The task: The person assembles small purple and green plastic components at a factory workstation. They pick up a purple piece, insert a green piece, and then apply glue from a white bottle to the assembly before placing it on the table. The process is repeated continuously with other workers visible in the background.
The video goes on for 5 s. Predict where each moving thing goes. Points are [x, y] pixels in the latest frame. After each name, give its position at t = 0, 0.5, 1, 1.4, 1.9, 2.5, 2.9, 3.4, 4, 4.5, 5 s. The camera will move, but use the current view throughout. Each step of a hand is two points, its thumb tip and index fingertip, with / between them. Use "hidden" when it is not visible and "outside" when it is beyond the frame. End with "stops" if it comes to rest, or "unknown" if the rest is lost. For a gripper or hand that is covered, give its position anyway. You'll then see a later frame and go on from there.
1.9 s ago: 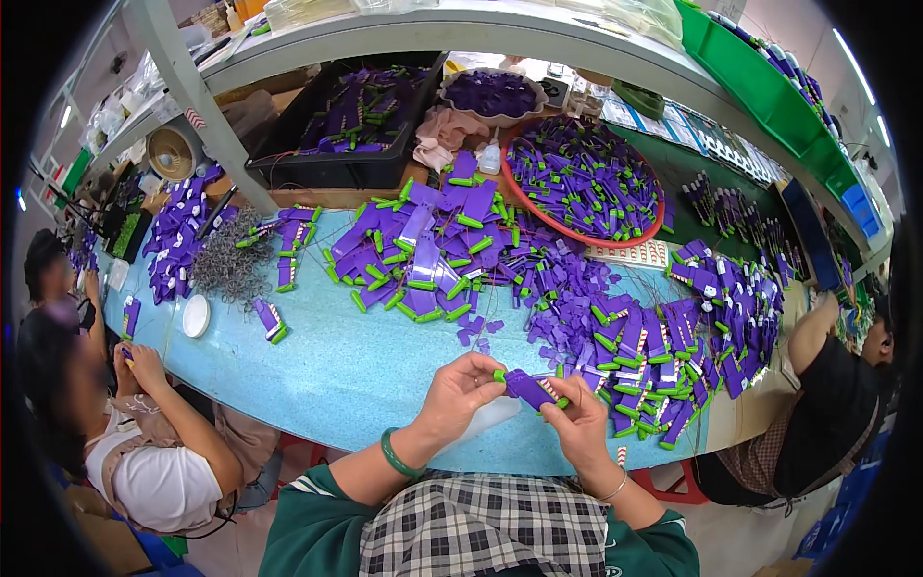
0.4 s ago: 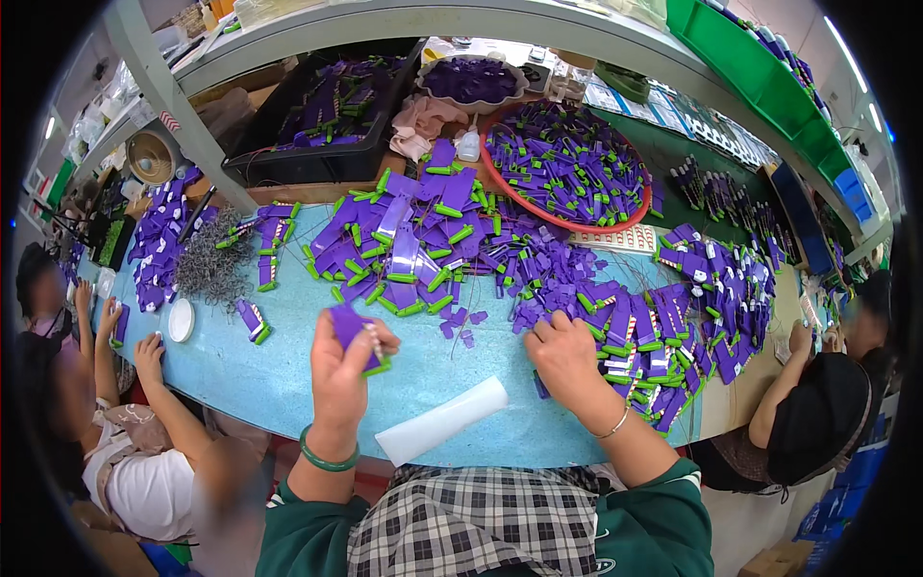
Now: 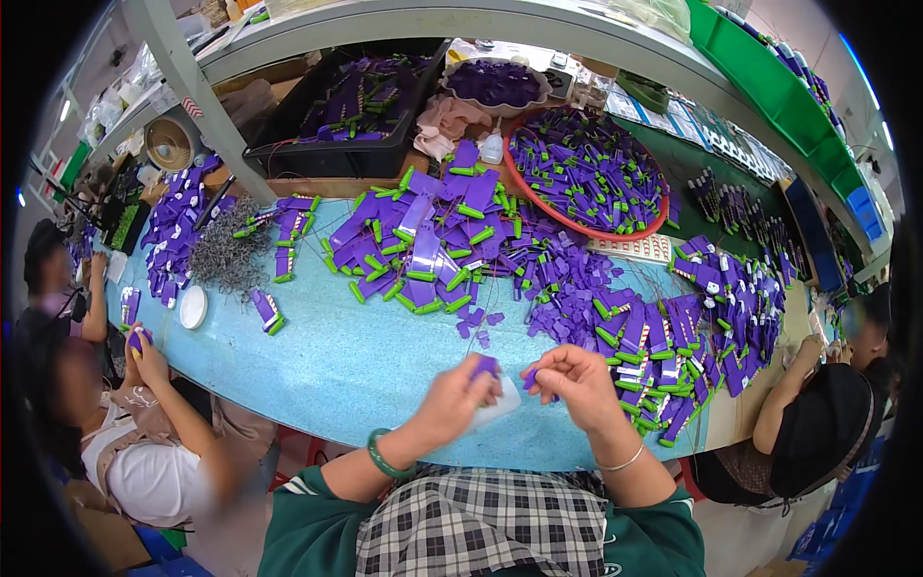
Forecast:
white sticker backing sheet: [495, 402] [495, 402] [495, 402] [444, 425] [558, 479] hidden hidden hidden hidden hidden hidden
purple and green plastic assembly: [485, 371] [509, 403] [594, 384] hidden hidden hidden hidden hidden hidden hidden hidden
purple and green plastic assembly: hidden hidden hidden hidden [428, 327] [459, 342] [484, 351] [433, 200] hidden hidden hidden
heap of stickered purple and green assemblies: [660, 361] [660, 361] [660, 361] [660, 361] [660, 361] [660, 361] [660, 361] [660, 361] [673, 370] [634, 395] [548, 389]
left hand: [488, 376]/[496, 375] [521, 408]/[516, 409] [509, 344]/[499, 333] [428, 267]/[412, 235] [435, 337]/[447, 314] [460, 352]/[462, 344] [485, 363]/[478, 361] [436, 220]/[426, 181] [636, 373]/[654, 319] [581, 433]/[600, 386] [460, 399]/[470, 362]
right hand: [537, 372]/[536, 372] [519, 395]/[529, 394] [608, 351]/[610, 348] [501, 419]/[491, 401] [579, 478]/[571, 475] [580, 527]/[594, 515] [614, 498]/[615, 489] [605, 496]/[611, 476] [651, 390]/[677, 330] [604, 445]/[631, 386] [541, 429]/[557, 371]

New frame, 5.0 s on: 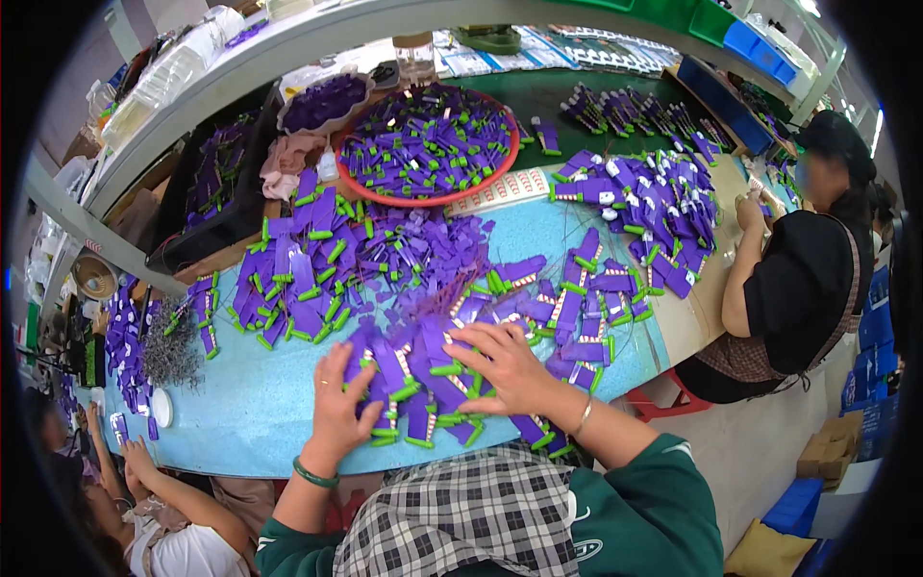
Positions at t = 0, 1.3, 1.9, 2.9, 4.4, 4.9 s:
heap of stickered purple and green assemblies: [440, 369] [435, 363] [432, 362] [406, 372] stops
purple and green plastic assembly: hidden hidden [435, 382] [327, 350] [334, 347] [313, 368]
left hand: [381, 405]/[372, 369] [470, 453]/[486, 440] [454, 414]/[472, 390] [335, 364]/[321, 332] [343, 361]/[325, 344] [324, 384]/[303, 370]
right hand: [463, 409]/[451, 348] [507, 310]/[516, 288] [559, 320]/[559, 308] [499, 363]/[498, 359] [511, 358]/[505, 350] [508, 351]/[500, 341]

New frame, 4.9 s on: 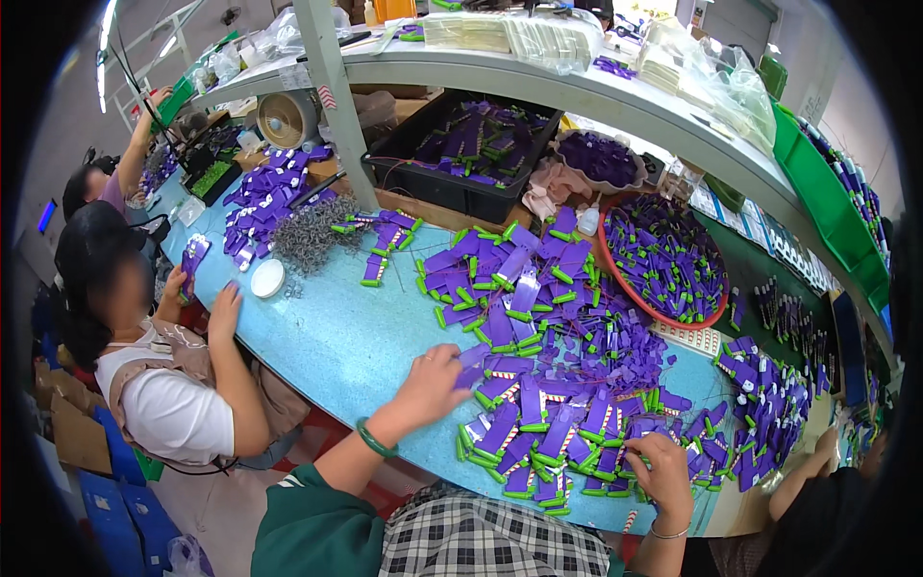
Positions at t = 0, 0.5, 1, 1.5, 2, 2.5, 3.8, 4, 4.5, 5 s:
white glue bottle: [588, 219] [588, 219] [590, 222] [590, 219] [661, 248] [606, 481] [598, 472] [597, 473] [597, 478] [590, 478]
purple and green plastic assembly: [467, 366] [457, 373] [415, 340] [417, 343] [411, 339] [533, 421] [547, 436] stops
left hand: [466, 386]/[458, 362] [454, 386]/[450, 366] [426, 338]/[426, 329] [427, 343]/[426, 337] [420, 339]/[421, 326] [543, 441]/[555, 414] [557, 457]/[567, 434] [557, 457]/[567, 438] [558, 455]/[563, 431] [562, 454]/[559, 418]
right hand: [630, 456]/[632, 446] [662, 360]/[662, 347] [591, 227]/[605, 213] [583, 224]/[602, 216] [652, 253]/[653, 233] [586, 481]/[616, 471] [598, 480]/[601, 468] [597, 479]/[600, 468] [597, 491]/[599, 478] [594, 495]/[591, 478]

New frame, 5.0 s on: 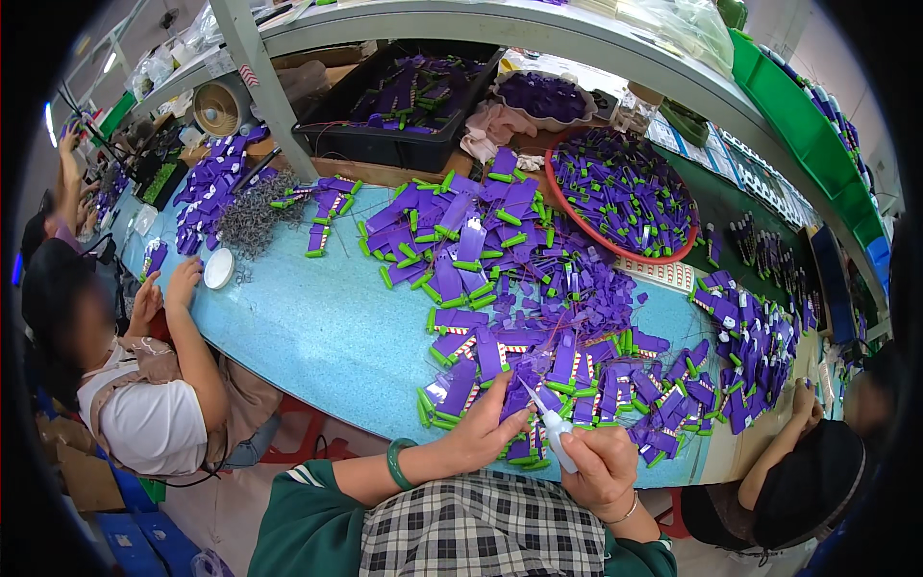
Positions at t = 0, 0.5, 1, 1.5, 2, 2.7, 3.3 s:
left hand: [531, 411]/[523, 372] [529, 412]/[523, 371] [514, 400]/[519, 365] stops

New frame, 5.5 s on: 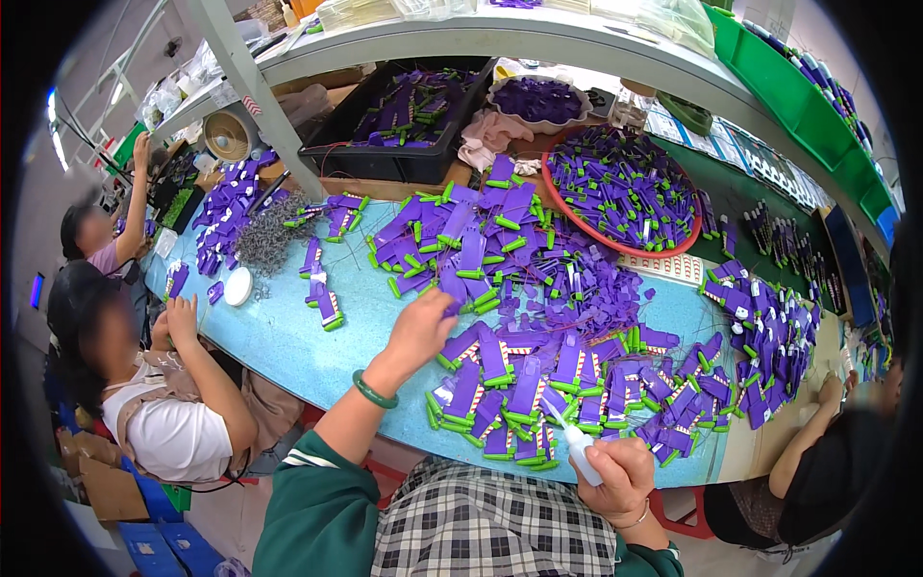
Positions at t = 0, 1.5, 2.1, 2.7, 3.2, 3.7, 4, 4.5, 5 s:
white glue bottle: [581, 452] [577, 450] [576, 450] [574, 455] [568, 456] [562, 450] [556, 450] [551, 447] [541, 450]
purple and green plastic assembly: [451, 299] [481, 332] [430, 296] [384, 338] [393, 356] [361, 351] [391, 338] stops
left hand: [454, 323]/[454, 303] [496, 347]/[482, 328] [450, 306]/[447, 291] [393, 345]/[403, 325] [402, 366]/[396, 357] [375, 367]/[361, 360] [399, 357]/[391, 342] [392, 352]/[375, 340] [388, 354]/[371, 329]
right hand: [583, 459]/[584, 451] [575, 453]/[585, 447] [574, 455]/[580, 448] [569, 457]/[576, 453] [561, 460]/[570, 456] [555, 454]/[563, 449] [552, 455]/[558, 448] [546, 456]/[552, 447] [539, 458]/[544, 453]

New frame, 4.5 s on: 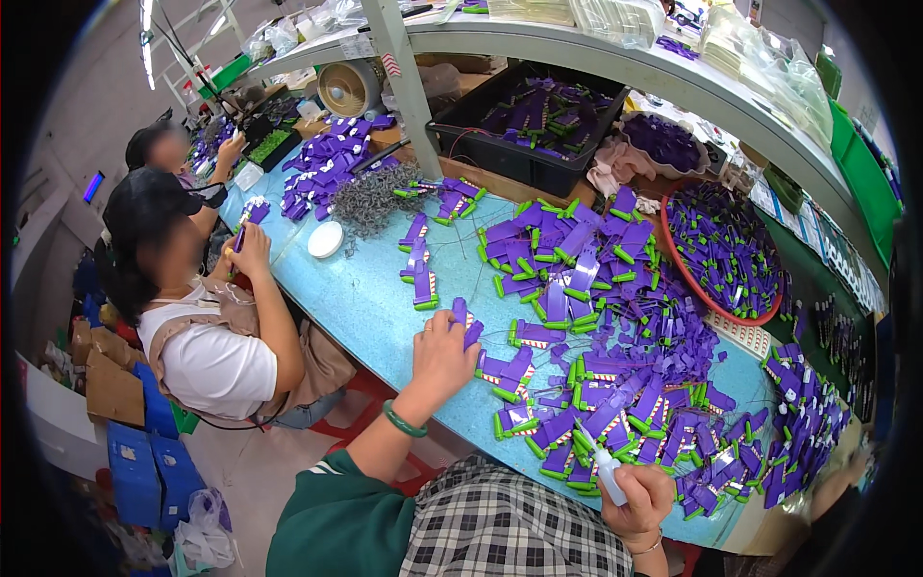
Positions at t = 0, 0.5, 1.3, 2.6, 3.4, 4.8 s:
white glue bottle: [610, 475] [603, 476] [612, 455] [610, 460] [605, 463] [597, 469]
purple and green plastic assembly: [467, 327] [469, 332] [568, 413] [572, 420] [562, 408] [563, 401]
left hand: [473, 347]/[459, 331] [467, 348]/[458, 319] [572, 438]/[589, 417] [578, 439]/[583, 405] [572, 426]/[588, 399] [574, 417]/[587, 386]
right hand: [599, 482]/[615, 474] [594, 482]/[609, 478] [613, 463]/[620, 450] [612, 465]/[616, 455] [609, 471]/[609, 458] [604, 480]/[600, 465]

